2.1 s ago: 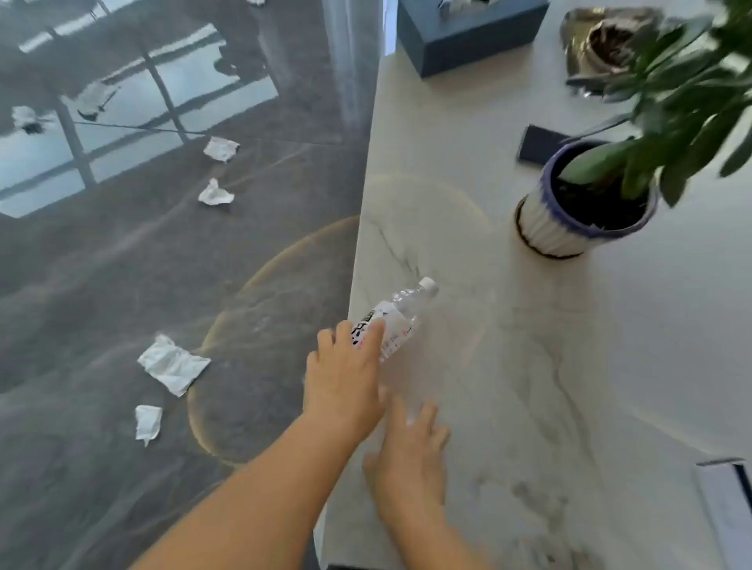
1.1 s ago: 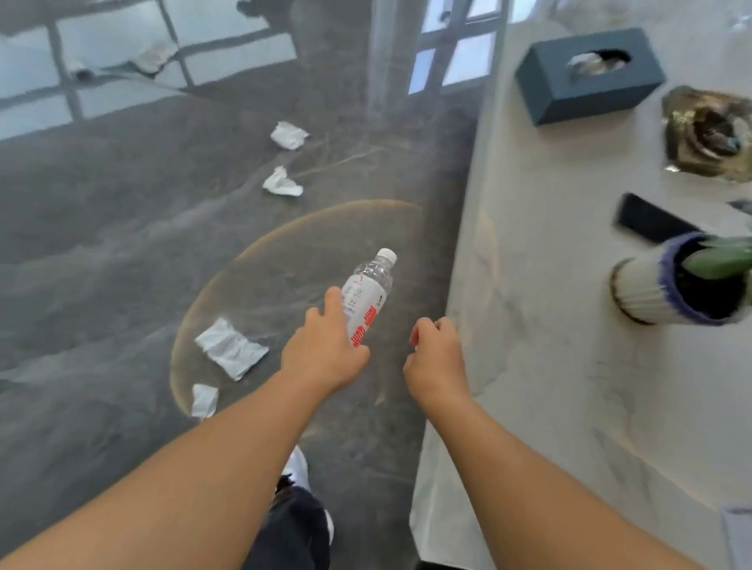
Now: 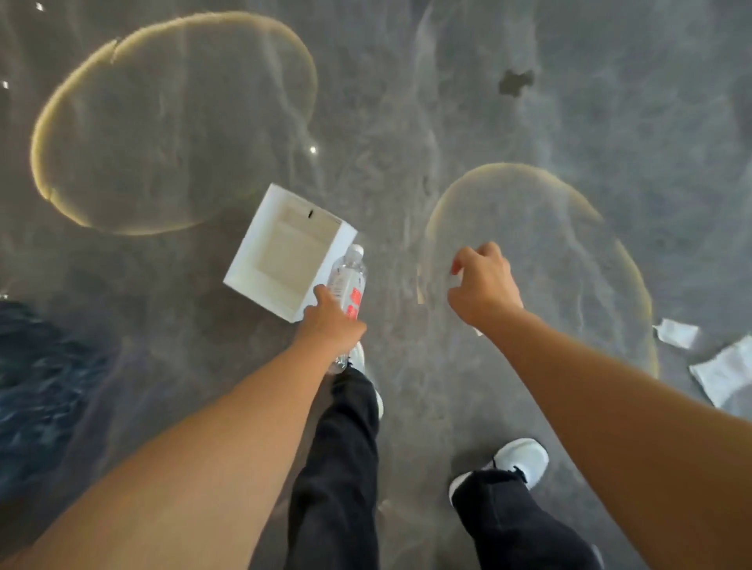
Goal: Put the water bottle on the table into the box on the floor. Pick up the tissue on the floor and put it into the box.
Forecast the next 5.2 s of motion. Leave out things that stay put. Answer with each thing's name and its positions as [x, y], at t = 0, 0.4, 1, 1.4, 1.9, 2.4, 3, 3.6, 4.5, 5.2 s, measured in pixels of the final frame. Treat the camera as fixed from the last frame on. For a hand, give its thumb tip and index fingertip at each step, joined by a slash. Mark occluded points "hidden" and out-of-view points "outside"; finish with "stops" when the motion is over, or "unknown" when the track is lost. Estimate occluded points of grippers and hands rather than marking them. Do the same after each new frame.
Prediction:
clear water bottle with red and white label: [345, 294] [285, 259] [288, 247] stops
small white tissue: [677, 334] [677, 334] [677, 334] [677, 334] [677, 334] [677, 334] [689, 332] [716, 346] hidden hidden
large rectangular white tissue: [726, 371] [726, 371] [726, 371] [726, 371] [726, 371] [726, 371] [734, 362] outside [484, 285] [304, 246]
left hand: [359, 324]/[327, 295] [272, 280]/[253, 251] [260, 256]/[260, 251] [464, 268]/[458, 254] outside outside [683, 348]/[709, 346] [741, 338]/[749, 330] [366, 301]/[356, 294] [275, 272]/[262, 261]
right hand: [462, 290]/[455, 273] [283, 254]/[288, 242] [339, 258]/[349, 254] [596, 316]/[612, 308] outside outside [726, 384]/[740, 357] outside [500, 288]/[484, 274] [292, 256]/[289, 229]

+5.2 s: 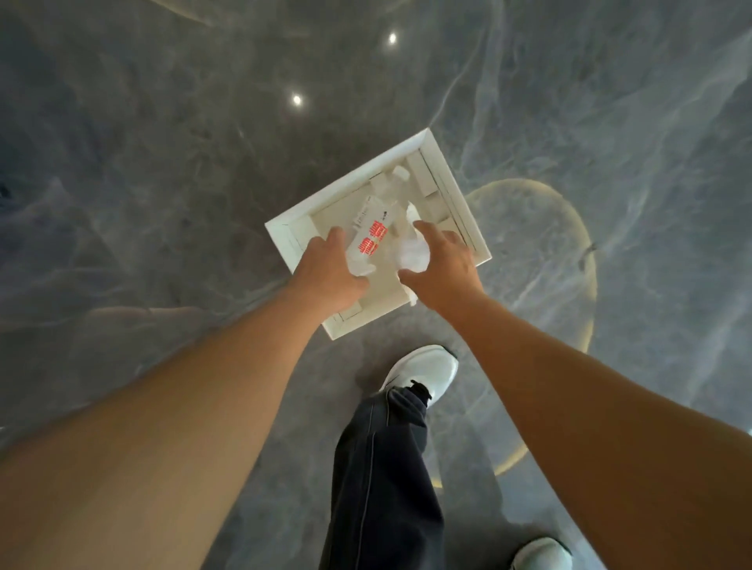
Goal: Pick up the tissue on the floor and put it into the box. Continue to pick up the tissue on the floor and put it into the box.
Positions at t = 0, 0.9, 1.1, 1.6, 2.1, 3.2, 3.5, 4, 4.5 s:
left hand: [364, 280]/[348, 243] outside outside outside outside outside outside outside outside
right hand: [402, 271]/[416, 223] outside outside outside outside outside outside outside outside

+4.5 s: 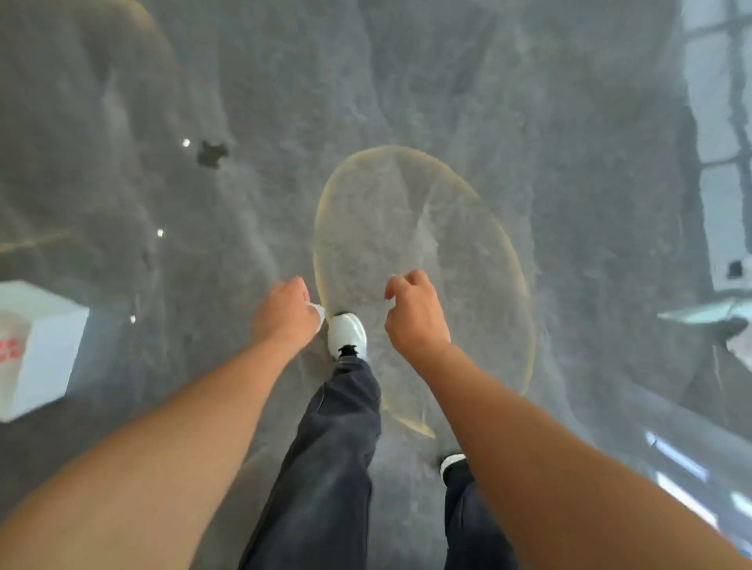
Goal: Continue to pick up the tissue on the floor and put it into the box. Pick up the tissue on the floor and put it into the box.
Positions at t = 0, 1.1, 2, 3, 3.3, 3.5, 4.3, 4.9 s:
crumpled white tissue: [317, 314] outside outside hidden hidden hidden hidden hidden
crumpled white tissue: [391, 301] hidden outside hidden hidden hidden hidden hidden
left hand: [302, 309]/[306, 303] outside outside outside outside outside unknown
right hand: [408, 310]/[393, 298] outside outside outside outside outside unknown

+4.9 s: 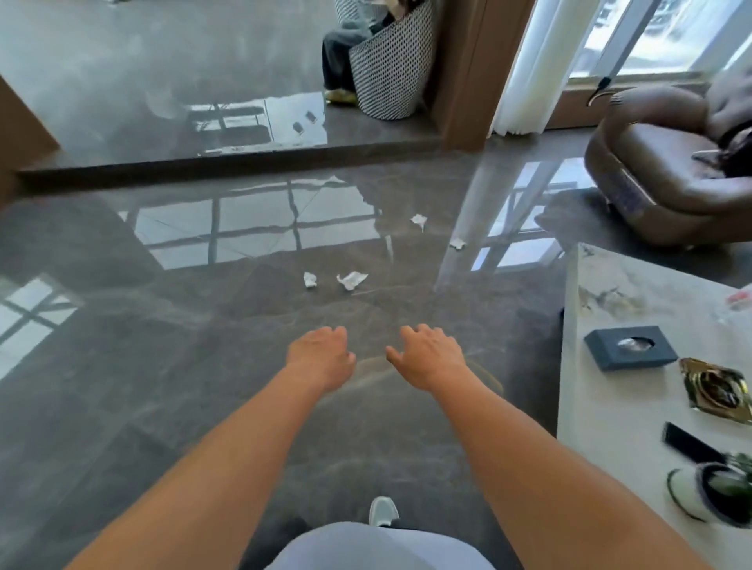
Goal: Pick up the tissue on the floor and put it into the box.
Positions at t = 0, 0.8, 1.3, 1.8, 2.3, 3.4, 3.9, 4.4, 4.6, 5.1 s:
small crumpled white tissue: [310, 280] [310, 280] [310, 280] [310, 277] [325, 255] hidden hidden hidden hidden hidden
long crumpled white tissue: [351, 280] [351, 280] [351, 280] [351, 276] [352, 265] [347, 289] outside outside outside outside
left hand: [348, 348]/[337, 344] [300, 207]/[297, 212] [322, 221]/[319, 227] [314, 281]/[315, 276] [324, 258]/[326, 259] [349, 250]/[353, 257] [279, 515]/[285, 529] outside outside outside
right hand: [388, 346]/[408, 340] [342, 211]/[348, 220] [346, 216]/[348, 222] [344, 280]/[343, 275] [355, 262]/[354, 261] [333, 292]/[347, 291] outside outside outside outside

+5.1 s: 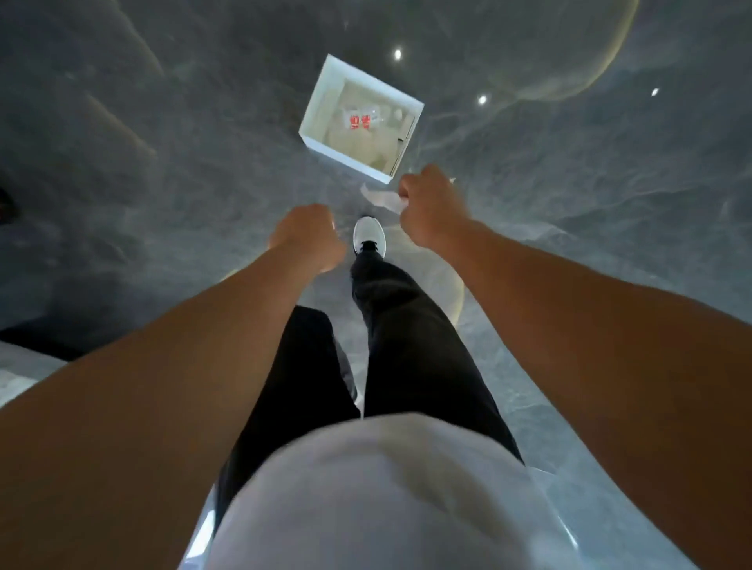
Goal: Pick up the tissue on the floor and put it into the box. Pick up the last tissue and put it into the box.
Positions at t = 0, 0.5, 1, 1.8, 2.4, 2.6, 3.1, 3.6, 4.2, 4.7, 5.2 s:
long crumpled white tissue: [389, 199] [373, 123] [369, 110] hidden hidden hidden hidden hidden hidden hidden hidden
left hand: [329, 243]/[330, 236] [341, 127]/[338, 106] [320, 127]/[323, 123] [251, 373]/[249, 364] outside outside outside outside outside outside outside
right hand: [414, 210]/[405, 195] [383, 132]/[379, 120] [367, 138]/[371, 124] [241, 337]/[236, 336] outside outside outside outside outside outside outside

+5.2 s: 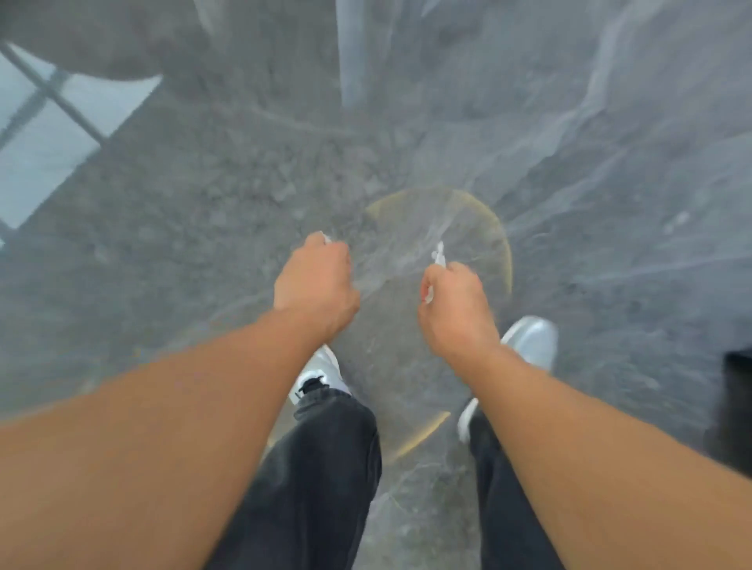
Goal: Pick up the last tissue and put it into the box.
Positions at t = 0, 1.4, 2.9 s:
small crumpled white tissue: [437, 261] hidden outside

